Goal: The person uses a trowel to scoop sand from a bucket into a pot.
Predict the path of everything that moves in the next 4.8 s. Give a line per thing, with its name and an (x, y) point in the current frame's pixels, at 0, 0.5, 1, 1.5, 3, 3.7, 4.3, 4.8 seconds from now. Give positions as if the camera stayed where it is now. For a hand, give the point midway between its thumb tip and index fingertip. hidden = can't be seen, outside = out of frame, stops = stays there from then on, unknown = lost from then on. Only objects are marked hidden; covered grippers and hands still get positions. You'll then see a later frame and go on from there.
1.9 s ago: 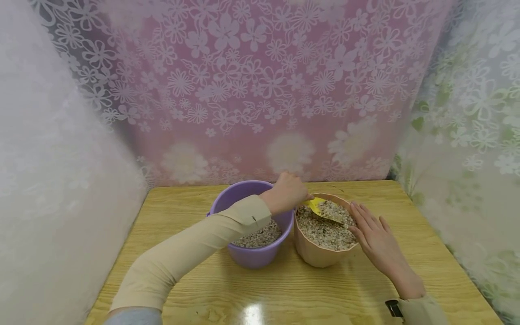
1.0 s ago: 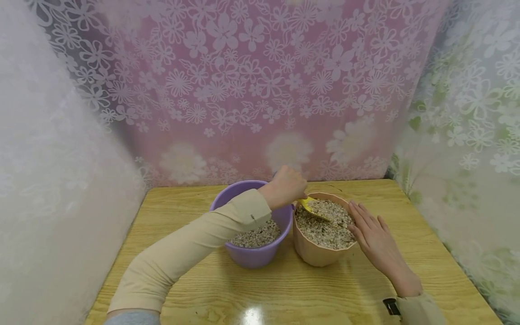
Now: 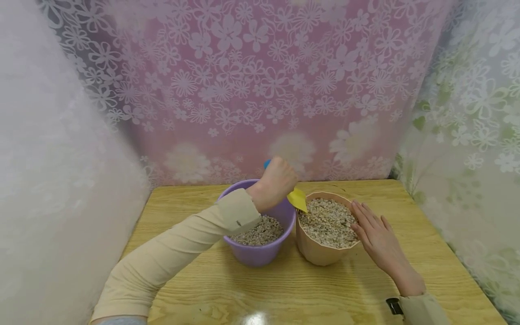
yellow trowel with blue handle: (294, 196) (293, 187) (256, 191) (242, 207) (244, 225) (254, 224) (256, 217) (249, 210)
left hand: (293, 173) (282, 184) (244, 188) (237, 202) (243, 214) (252, 216) (249, 213) (240, 208)

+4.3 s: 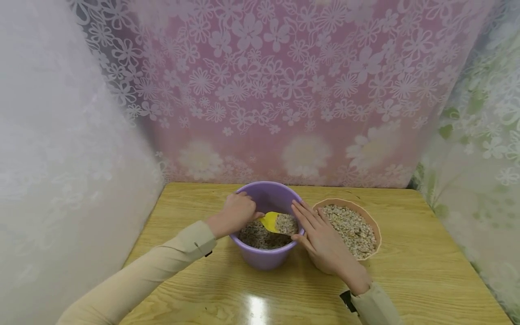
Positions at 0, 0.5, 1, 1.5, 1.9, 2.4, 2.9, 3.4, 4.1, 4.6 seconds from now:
yellow trowel with blue handle: (267, 220) (260, 213) (254, 212) (252, 213) (254, 213) (279, 205) (311, 207) (331, 218) (334, 224) (324, 221)
left hand: (261, 215) (252, 210) (245, 210) (243, 211) (244, 211) (268, 203) (301, 204) (321, 214) (328, 217) (319, 212)

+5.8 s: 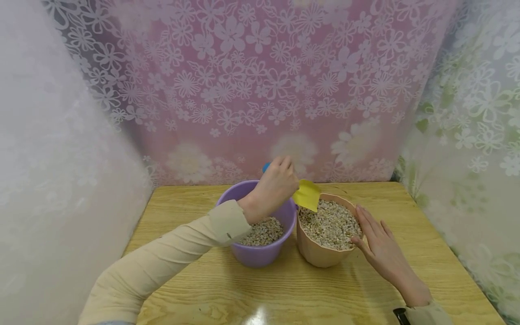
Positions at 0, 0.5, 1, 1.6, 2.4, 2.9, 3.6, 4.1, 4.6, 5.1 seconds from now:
yellow trowel with blue handle: (300, 191) (281, 189) (255, 198) (241, 215) (240, 223) (252, 217) (259, 223) (258, 218) (248, 208) (241, 209)
left hand: (290, 182) (271, 182) (247, 191) (235, 206) (240, 206) (248, 204) (258, 215) (252, 213) (239, 206) (231, 209)

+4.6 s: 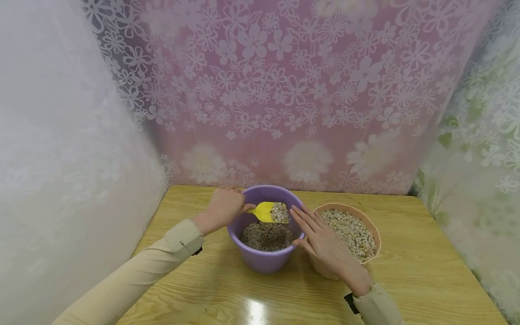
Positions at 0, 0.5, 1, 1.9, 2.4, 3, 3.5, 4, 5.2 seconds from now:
yellow trowel with blue handle: (261, 212) (254, 213) (258, 212) (304, 202) (322, 209) (332, 212) (335, 210) (329, 207) (312, 202)
left hand: (251, 210) (244, 211) (248, 210) (294, 199) (316, 203) (326, 209) (330, 203) (323, 200) (304, 191)
right hand: (297, 225) (297, 225) (321, 219) (372, 228) stops

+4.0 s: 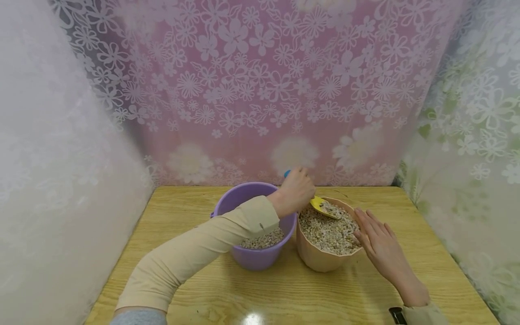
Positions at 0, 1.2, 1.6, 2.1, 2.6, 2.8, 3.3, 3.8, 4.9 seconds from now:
yellow trowel with blue handle: (316, 202) (298, 197) (276, 194) (248, 203) (247, 208) (245, 215) (245, 220) (253, 219) (259, 224)
left hand: (309, 195) (290, 187) (268, 184) (243, 193) (242, 196) (244, 200) (248, 206) (253, 203) (256, 212)
right hand: (358, 221) (358, 220) (340, 217) (290, 217) (282, 219) stops

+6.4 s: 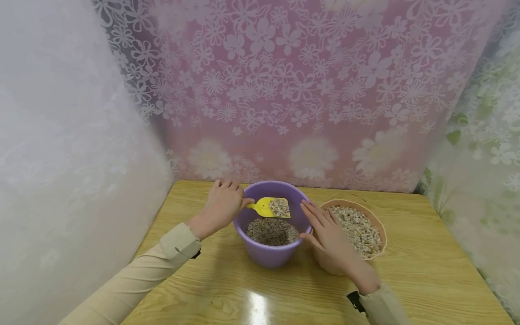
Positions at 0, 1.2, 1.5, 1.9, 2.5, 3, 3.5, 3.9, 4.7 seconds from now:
yellow trowel with blue handle: (261, 207) (313, 200) (328, 203) (340, 210) (354, 215) (339, 211) (325, 211) (324, 194) (279, 194)
left hand: (251, 202) (303, 193) (319, 196) (332, 204) (348, 208) (336, 203) (321, 191) (315, 184) (269, 186)
right hand: (307, 218) (379, 228) (380, 229) (380, 229) (380, 229) (380, 229) (381, 229) (380, 228) (340, 220)

